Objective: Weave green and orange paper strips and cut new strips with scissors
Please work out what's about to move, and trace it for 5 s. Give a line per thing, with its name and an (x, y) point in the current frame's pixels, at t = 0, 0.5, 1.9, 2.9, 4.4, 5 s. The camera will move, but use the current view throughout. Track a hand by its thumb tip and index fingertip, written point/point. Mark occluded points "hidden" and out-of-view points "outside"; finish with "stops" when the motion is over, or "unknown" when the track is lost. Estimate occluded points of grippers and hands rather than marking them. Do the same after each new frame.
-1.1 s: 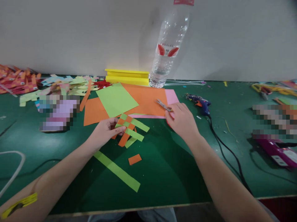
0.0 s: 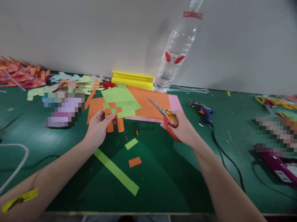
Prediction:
woven green and orange paper piece: (114, 112) (119, 115) (122, 117) (112, 112) (115, 114) (115, 114)
scissors with red and yellow handles: (168, 118) (161, 125) (161, 127) (160, 128) (160, 127) (157, 133)
left hand: (116, 115)/(114, 112) (121, 118)/(120, 112) (124, 120)/(123, 113) (116, 115)/(113, 111) (118, 116)/(116, 113) (119, 117)/(116, 116)
right hand: (162, 125)/(168, 114) (157, 131)/(158, 120) (156, 137)/(159, 130) (155, 136)/(156, 125) (155, 135)/(158, 128) (153, 143)/(152, 129)

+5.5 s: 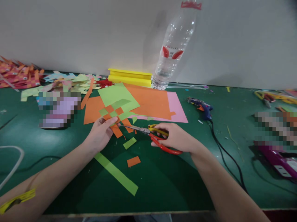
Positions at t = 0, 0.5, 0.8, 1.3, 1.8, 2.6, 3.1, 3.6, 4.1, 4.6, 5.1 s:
woven green and orange paper piece: (114, 115) (112, 113) (109, 111) (110, 110) (118, 113) (122, 116) (122, 115) (126, 121) (126, 128) (127, 127) (132, 132)
scissors with red and yellow handles: (155, 134) (155, 134) (160, 125) (162, 125) (161, 131) (157, 138) (158, 144) (172, 113) (171, 114) (169, 117) (166, 117)
left hand: (117, 117)/(116, 118) (115, 115)/(113, 115) (113, 114)/(110, 116) (113, 114)/(108, 119) (117, 116)/(112, 128) (121, 121)/(117, 129) (120, 119)/(116, 127) (121, 121)/(119, 129) (123, 124)/(124, 125) (124, 124)/(124, 123) (128, 127)/(128, 127)
right hand: (151, 144)/(151, 135) (152, 144)/(155, 137) (154, 137)/(156, 123) (156, 134)/(159, 119) (157, 142)/(156, 125) (155, 150)/(152, 134) (160, 153)/(159, 146) (164, 118)/(169, 113) (162, 120)/(169, 109) (163, 122)/(168, 111) (155, 123)/(153, 119)

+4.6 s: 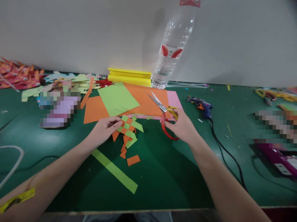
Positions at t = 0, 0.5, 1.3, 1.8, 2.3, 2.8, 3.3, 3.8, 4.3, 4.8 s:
woven green and orange paper piece: (127, 126) (131, 131) (137, 141) (137, 143) (135, 143) (136, 142) (136, 142) (133, 128) (136, 130) (136, 130)
left hand: (123, 123)/(124, 122) (127, 126)/(127, 126) (133, 132)/(135, 129) (132, 135)/(136, 132) (133, 134)/(134, 133) (129, 127)/(134, 127) (132, 132)/(134, 132) (124, 121)/(125, 121) (116, 119)/(123, 122) (118, 121)/(123, 122)
right hand: (163, 120)/(168, 110) (154, 122)/(153, 118) (141, 134)/(138, 130) (141, 136)/(138, 133) (140, 139)/(137, 133) (140, 139)/(138, 133) (141, 138)/(138, 133) (145, 135)/(144, 132) (152, 136)/(146, 135) (151, 135)/(144, 135)

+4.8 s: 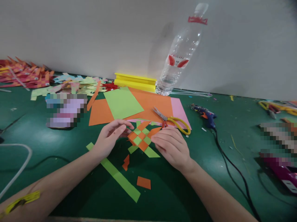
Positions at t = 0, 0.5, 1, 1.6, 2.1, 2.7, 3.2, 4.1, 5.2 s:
left hand: (125, 126)/(130, 127) (129, 129)/(130, 125) (133, 139)/(138, 136) (133, 140)/(136, 138) (132, 139)/(135, 135) (134, 142)/(134, 140) (135, 143)/(135, 143) (133, 143)/(132, 144) (128, 132)/(131, 133)
right hand: (157, 142)/(151, 142) (154, 133)/(156, 126) (151, 140)/(147, 131) (145, 153)/(138, 139) (146, 156)/(138, 139) (147, 154)/(139, 141) (149, 150)/(140, 144) (146, 157)/(140, 145) (155, 147)/(140, 150)

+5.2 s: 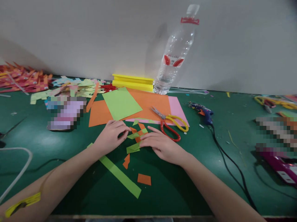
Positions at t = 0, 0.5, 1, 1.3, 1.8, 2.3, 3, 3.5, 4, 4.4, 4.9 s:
woven green and orange paper piece: (139, 134) (143, 138) (139, 142) (138, 144) (139, 145) (139, 146) (139, 146) (139, 145) (136, 142) stops
left hand: (127, 131)/(130, 132) (134, 142)/(137, 142) (135, 147)/(139, 148) (135, 148)/(141, 142) (135, 148)/(141, 143) (135, 148)/(141, 144) (136, 148)/(141, 144) (135, 147)/(142, 144) (120, 122)/(118, 114) (120, 119)/(118, 110) (77, 91)/(79, 93)
right hand: (154, 144)/(140, 148) (152, 144)/(148, 137) (151, 141)/(144, 137) (150, 142)/(145, 138) (148, 144)/(144, 142) (148, 144)/(143, 142) (147, 144)/(143, 145) (147, 145)/(144, 145) (149, 142)/(147, 145) (150, 139)/(148, 143) (150, 140)/(148, 143)

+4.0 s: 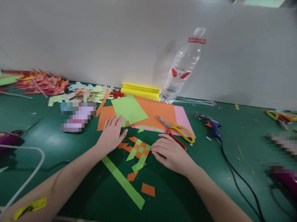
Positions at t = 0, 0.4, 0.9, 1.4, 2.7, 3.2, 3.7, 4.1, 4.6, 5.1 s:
left hand: (126, 129)/(125, 121) (127, 126)/(125, 117) (89, 97)/(91, 99) (91, 96)/(92, 99) (93, 102)/(91, 99) unknown

